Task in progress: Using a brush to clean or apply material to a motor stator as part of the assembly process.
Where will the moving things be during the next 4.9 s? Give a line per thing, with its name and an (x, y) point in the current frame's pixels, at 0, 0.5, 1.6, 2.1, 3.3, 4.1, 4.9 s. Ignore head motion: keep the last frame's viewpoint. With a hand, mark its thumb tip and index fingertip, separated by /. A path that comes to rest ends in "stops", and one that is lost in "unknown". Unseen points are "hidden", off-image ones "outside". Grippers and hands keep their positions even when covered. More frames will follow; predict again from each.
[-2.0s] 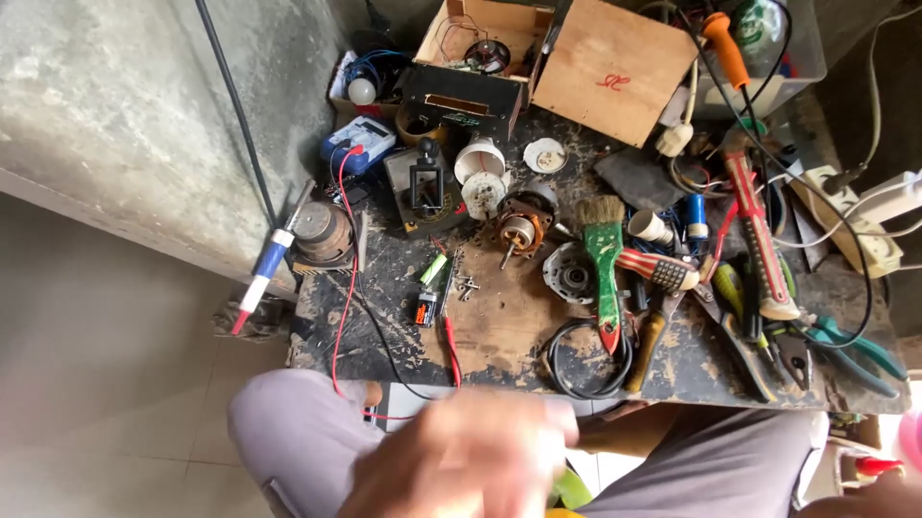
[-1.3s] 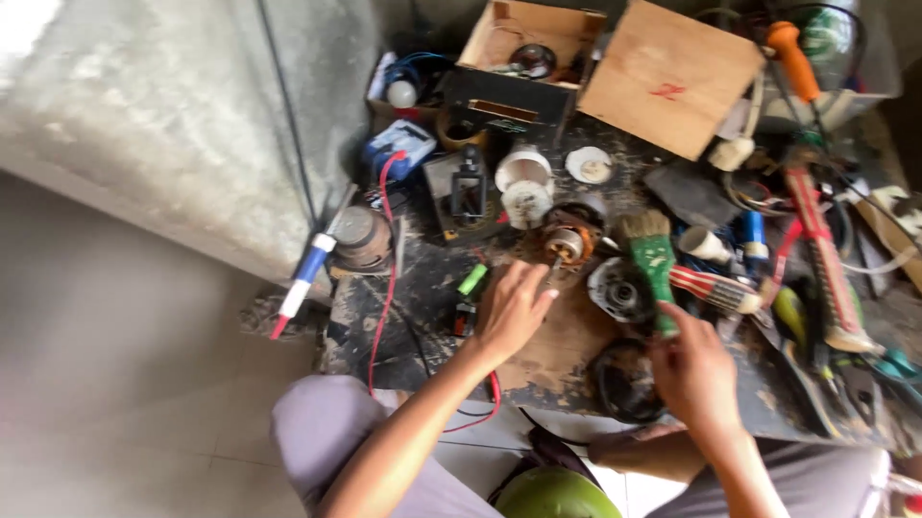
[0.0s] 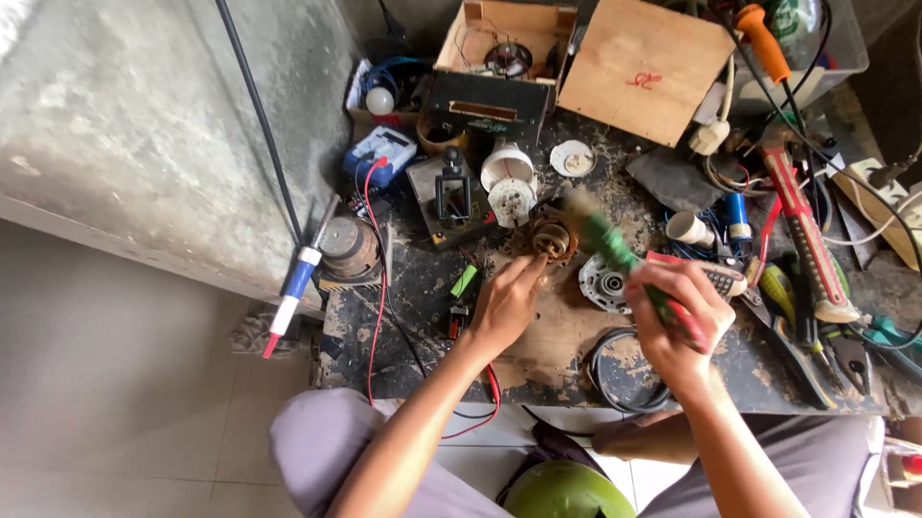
green paintbrush with red handle tip: (630, 265) (550, 279) (637, 181) (669, 246) (717, 245) (812, 306) (860, 375)
left hand: (542, 283)/(547, 265) (539, 276)/(545, 259) (558, 237)/(566, 203) (558, 235)/(563, 200) (547, 284)/(547, 241) (562, 275)/(538, 216) (519, 228)/(541, 242)
right hand: (624, 286)/(620, 283) (631, 283)/(612, 294) (641, 252)/(638, 249) (647, 255)/(644, 254) (664, 240)/(660, 228) (712, 286)/(710, 276) (678, 307)/(671, 303)

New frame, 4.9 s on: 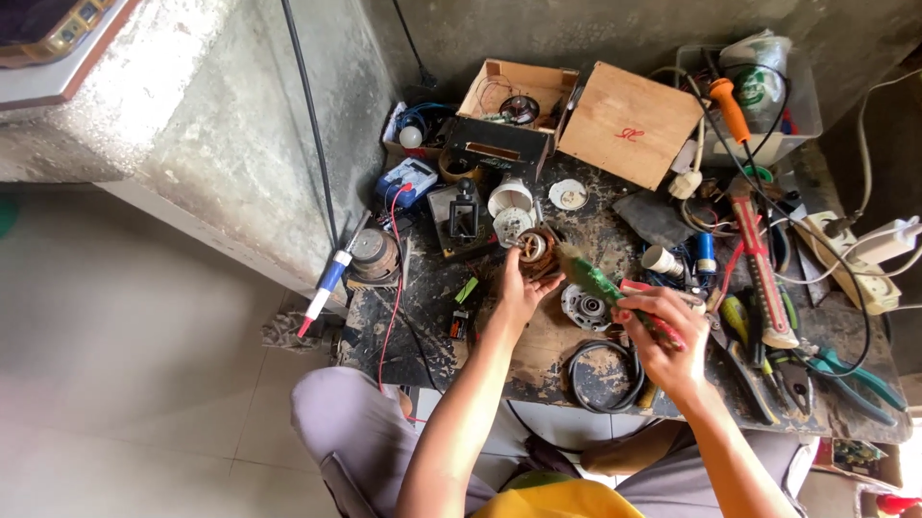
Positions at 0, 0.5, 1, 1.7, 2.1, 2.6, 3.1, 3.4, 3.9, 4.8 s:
green paintbrush with red handle tip: (612, 294) (623, 267) (608, 261) (624, 261) (610, 256) (635, 264) (605, 258) (602, 234) (650, 240) (640, 259)
copper-wound motor stator with shaft: (537, 252) (529, 251) (534, 245) (551, 256) (556, 250) (546, 238) (542, 241) (556, 243) (558, 239) (553, 235)
left hand: (517, 243)/(537, 258) (504, 241)/(523, 259) (522, 235)/(523, 248) (547, 227)/(541, 248) (549, 217)/(544, 241) (533, 212)/(533, 242) (532, 218)/(534, 242) (542, 215)/(542, 243) (554, 210)/(542, 238) (549, 207)/(537, 235)
right hand: (627, 308)/(621, 304) (636, 284)/(631, 280) (620, 281)/(615, 279) (638, 275)/(631, 276) (628, 268)/(621, 264) (645, 264)/(640, 261) (635, 269)/(625, 262) (622, 254)/(619, 246) (671, 239)/(667, 241) (647, 257)/(646, 257)

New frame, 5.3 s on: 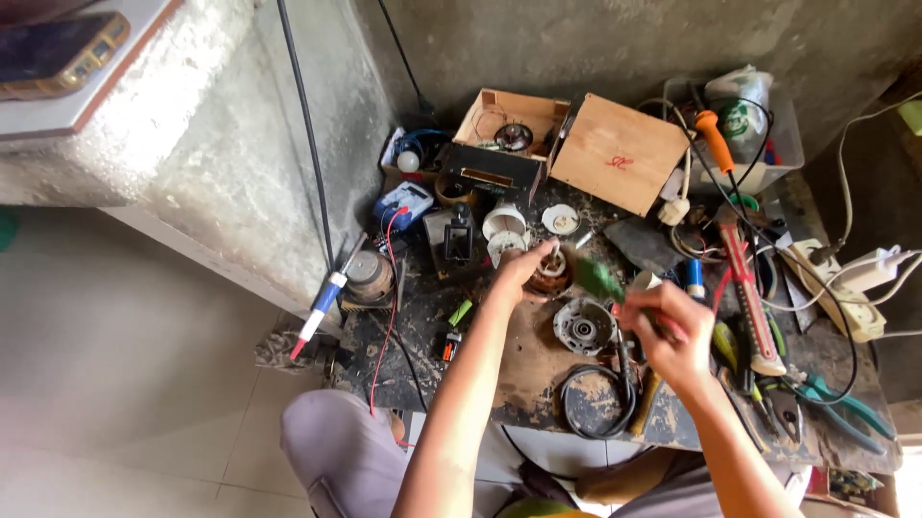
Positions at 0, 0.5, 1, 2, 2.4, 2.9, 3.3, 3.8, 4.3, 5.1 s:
green paintbrush with red handle tip: (622, 295) (628, 300) (611, 314) (666, 276) (610, 317) (593, 323) (650, 282) (618, 305) (618, 336) (654, 281)
copper-wound motor stator with shaft: (549, 272) (536, 263) (541, 263) (565, 259) (552, 251) (557, 254) (556, 253) (550, 261) (560, 261) (542, 260)
left hand: (553, 241)/(538, 262) (541, 240)/(528, 262) (536, 236)/(527, 261) (565, 239)/(560, 264) (542, 236)/(538, 261) (547, 239)/(538, 265) (555, 237)/(548, 261) (550, 243)/(545, 267) (554, 246)/(542, 266) (538, 239)/(534, 259)
right hand: (640, 309)/(632, 306) (641, 310)/(637, 308) (629, 319)/(626, 319) (679, 295)/(674, 291) (630, 329)/(625, 335) (607, 334)/(601, 339) (669, 287)/(669, 288) (644, 314)/(642, 316) (623, 329)/(628, 332) (682, 276)/(686, 276)

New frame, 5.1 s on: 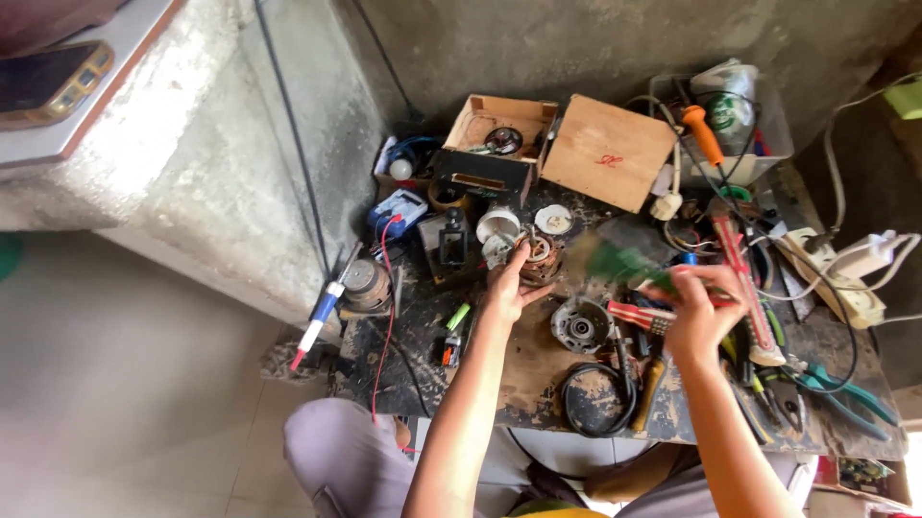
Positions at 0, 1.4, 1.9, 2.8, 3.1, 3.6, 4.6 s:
green paintbrush with red handle tip: (648, 275) (614, 278) (619, 293) (639, 270) (616, 294) (588, 311) (578, 316)
copper-wound motor stator with shaft: (537, 259) (538, 268) (541, 277) (557, 282) (541, 269) (537, 276) (524, 292)
left hand: (532, 238)/(530, 258) (529, 251)/(526, 264) (537, 260)/(532, 267) (572, 298)/(544, 266) (561, 294)/(538, 255) (550, 301)/(531, 260) (539, 309)/(498, 272)
right hand: (676, 269)/(680, 268) (625, 295)/(625, 300) (651, 292)/(654, 297) (643, 297)/(642, 300) (643, 303)/(641, 307) (598, 326)/(599, 328) (583, 331)/(581, 327)

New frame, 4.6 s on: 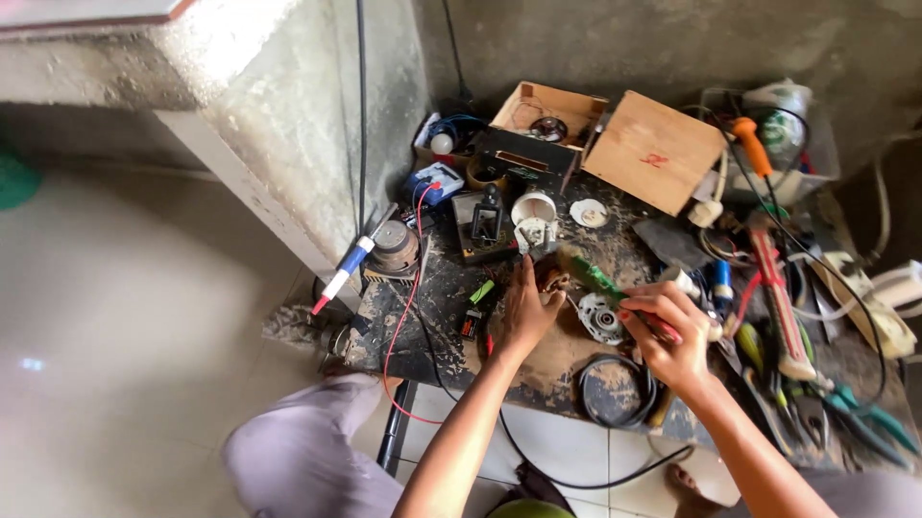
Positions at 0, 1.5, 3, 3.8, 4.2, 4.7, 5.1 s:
green paintbrush with red handle tip: (615, 295) (651, 283) (640, 286) (652, 291) (660, 293) (652, 292) (658, 285)
copper-wound motor stator with shaft: (552, 276) (558, 261) (578, 257) stops
left hand: (565, 295)/(528, 253) (571, 279)/(544, 241) (594, 275)/(566, 231) stops
right hand: (618, 311)/(618, 306) (670, 301)/(669, 298) (668, 306)/(662, 303) (681, 311)/(675, 307) (695, 310)/(692, 308) (671, 309)/(671, 305) (675, 301)/(669, 299)

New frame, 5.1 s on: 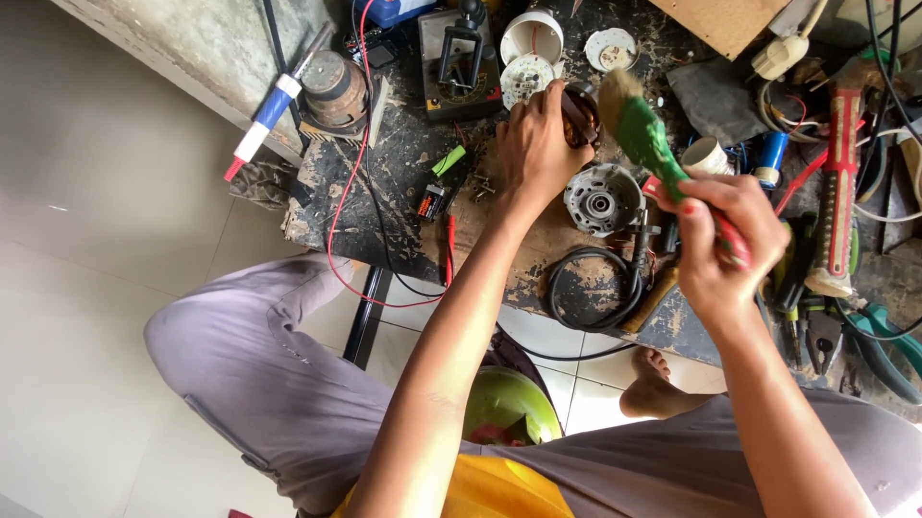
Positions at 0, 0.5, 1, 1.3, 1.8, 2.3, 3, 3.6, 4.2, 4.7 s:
green paintbrush with red handle tip: (667, 168) (643, 177) (632, 165) (624, 176) (638, 182) (627, 179) (634, 180) (623, 171) (656, 165) (641, 180)
copper-wound motor stator with shaft: (575, 117) (566, 115) (551, 106) (544, 103) (545, 111) (546, 110) (542, 105) (545, 106) (550, 104) (552, 99)
left hand: (588, 149)/(558, 80) (582, 139)/(555, 79) (568, 127)/(536, 79) (563, 125)/(535, 84) (572, 122)/(542, 104) (567, 123)/(540, 98) (565, 121)/(537, 97) (567, 123)/(539, 91) (571, 123)/(539, 80) (566, 124)/(534, 81)
right hand: (685, 195)/(678, 191) (670, 203)/(662, 202) (642, 202)/(645, 194) (641, 207)/(643, 202) (671, 209)/(667, 203) (652, 206)/(645, 201) (665, 202)/(661, 199) (639, 202)/(644, 196) (676, 193)/(672, 195) (668, 200)/(659, 202)

